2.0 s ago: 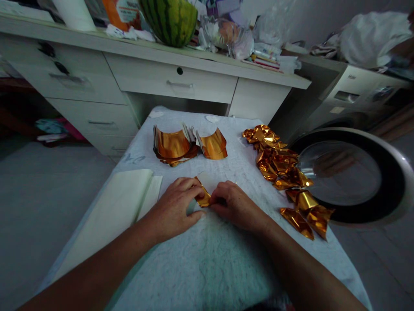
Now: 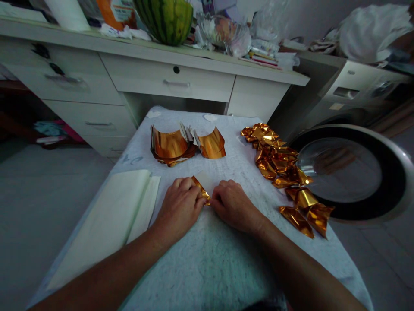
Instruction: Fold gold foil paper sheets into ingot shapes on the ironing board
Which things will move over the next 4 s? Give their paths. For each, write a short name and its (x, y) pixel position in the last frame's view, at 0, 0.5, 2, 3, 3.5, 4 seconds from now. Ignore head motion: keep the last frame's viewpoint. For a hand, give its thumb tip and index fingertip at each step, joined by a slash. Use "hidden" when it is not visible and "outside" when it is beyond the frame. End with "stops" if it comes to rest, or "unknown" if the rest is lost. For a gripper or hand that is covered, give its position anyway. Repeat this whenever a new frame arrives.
left hand: (202, 197)/(200, 201) (202, 197)/(201, 200) (194, 200)/(209, 197) (193, 187)/(197, 171) (193, 185)/(193, 168) (199, 189)/(196, 171)
right hand: (210, 198)/(214, 203) (210, 199)/(214, 204) (214, 202)/(208, 181) (212, 203)/(210, 179) (219, 195)/(216, 169) (220, 180)/(220, 175)

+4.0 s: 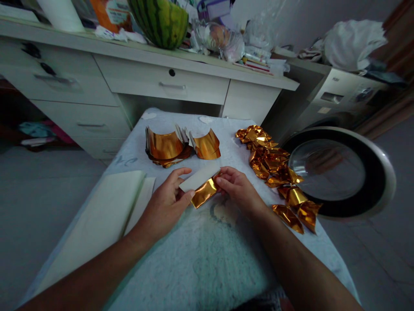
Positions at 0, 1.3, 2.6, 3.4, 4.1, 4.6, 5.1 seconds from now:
gold foil paper sheet: (203, 186) (208, 199) (202, 204) stops
left hand: (194, 190)/(192, 172) (206, 216)/(205, 221) (198, 213)/(197, 218) (198, 208)/(195, 216) (197, 208)/(201, 206) (200, 210)/(207, 206) (197, 210)/(201, 205)
right hand: (215, 180)/(215, 175) (213, 190)/(211, 180) (209, 210)/(207, 211) (207, 204)/(209, 210) (208, 204)/(208, 202) (213, 204)/(206, 198) (213, 209)/(214, 212)

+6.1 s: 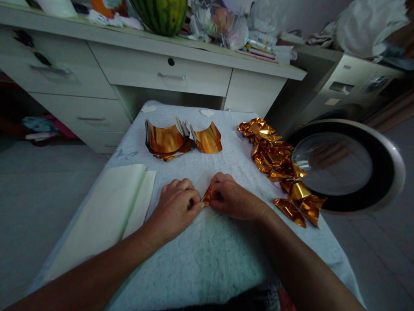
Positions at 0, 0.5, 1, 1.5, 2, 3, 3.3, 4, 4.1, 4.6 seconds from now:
gold foil paper sheet: (206, 196) (207, 197) (207, 198) (207, 197) (207, 198) (208, 191) (207, 190) (204, 178) (202, 178) (198, 174)
left hand: (202, 203)/(197, 209) (201, 203)/(196, 209) (201, 202)/(206, 200) (198, 204)/(207, 197) (196, 204)/(206, 198) (202, 200)/(202, 175) (201, 200)/(201, 170) (198, 187)/(190, 161) (195, 182)/(185, 160) (186, 172)/(175, 169)
right hand: (214, 202)/(216, 206) (213, 200)/(215, 204) (216, 198)/(211, 196) (208, 200)/(209, 192) (216, 199)/(207, 190) (216, 185)/(214, 177) (215, 185)/(212, 172) (215, 177)/(219, 164) (214, 179)/(218, 169) (210, 181)/(220, 178)

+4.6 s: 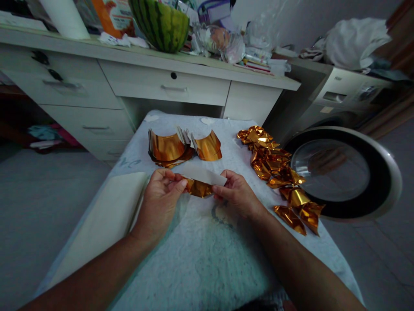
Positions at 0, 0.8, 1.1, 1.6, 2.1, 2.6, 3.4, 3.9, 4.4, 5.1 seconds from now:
gold foil paper sheet: (199, 182) (198, 183) (200, 186) (197, 196) stops
left hand: (188, 180)/(177, 178) (195, 188)/(192, 168) (197, 191)/(196, 175) (194, 197)/(206, 186) (193, 203)/(207, 192) (194, 205)/(205, 195) (196, 210)/(195, 210) stops
right hand: (211, 188)/(220, 186) (210, 195)/(212, 169) (223, 196)/(209, 182) (207, 212)/(204, 213) (202, 214)/(201, 216) (199, 210)/(202, 208) (202, 207)/(201, 207) (202, 206)/(201, 207) (202, 207)/(202, 207) (199, 210)/(203, 207)

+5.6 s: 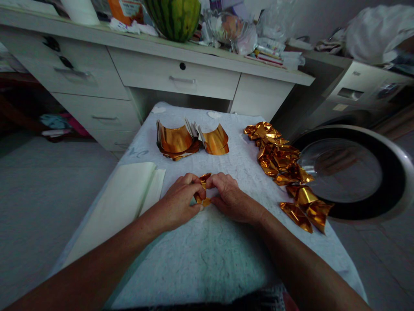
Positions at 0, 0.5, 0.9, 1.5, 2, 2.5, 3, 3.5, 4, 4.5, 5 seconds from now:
left hand: (201, 204)/(204, 201) (204, 201)/(205, 202) (203, 201)/(204, 202) (202, 199)/(199, 173) (199, 184)/(197, 164) (191, 181)/(197, 182) (193, 189)/(203, 190) (203, 196)/(207, 195) (208, 205)/(208, 197) (208, 209)/(207, 202) (212, 200)/(210, 202)
right hand: (216, 198)/(207, 192) (222, 188)/(216, 181) (213, 182)/(204, 178) (211, 182)/(207, 178) (219, 178)/(218, 175) (220, 189)/(215, 189) (224, 199)/(216, 193) (222, 206)/(217, 197) (218, 201)/(215, 196) (222, 203)/(217, 202) (219, 199)/(217, 195)

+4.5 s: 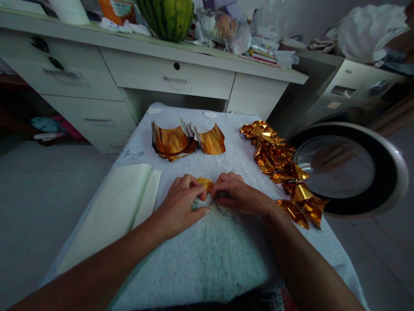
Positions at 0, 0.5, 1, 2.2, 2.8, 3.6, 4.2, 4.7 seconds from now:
left hand: (206, 209)/(204, 202) (209, 200)/(207, 202) (206, 200)/(205, 203) (203, 199)/(205, 199) (207, 201)/(205, 199) (204, 201)/(207, 197) stops
right hand: (220, 202)/(215, 202) (216, 199)/(214, 195) (213, 196)/(214, 194) (222, 192)/(212, 194) (212, 196)/(212, 194) (213, 196)/(212, 194) (209, 199)/(212, 195) (217, 195)/(212, 194)

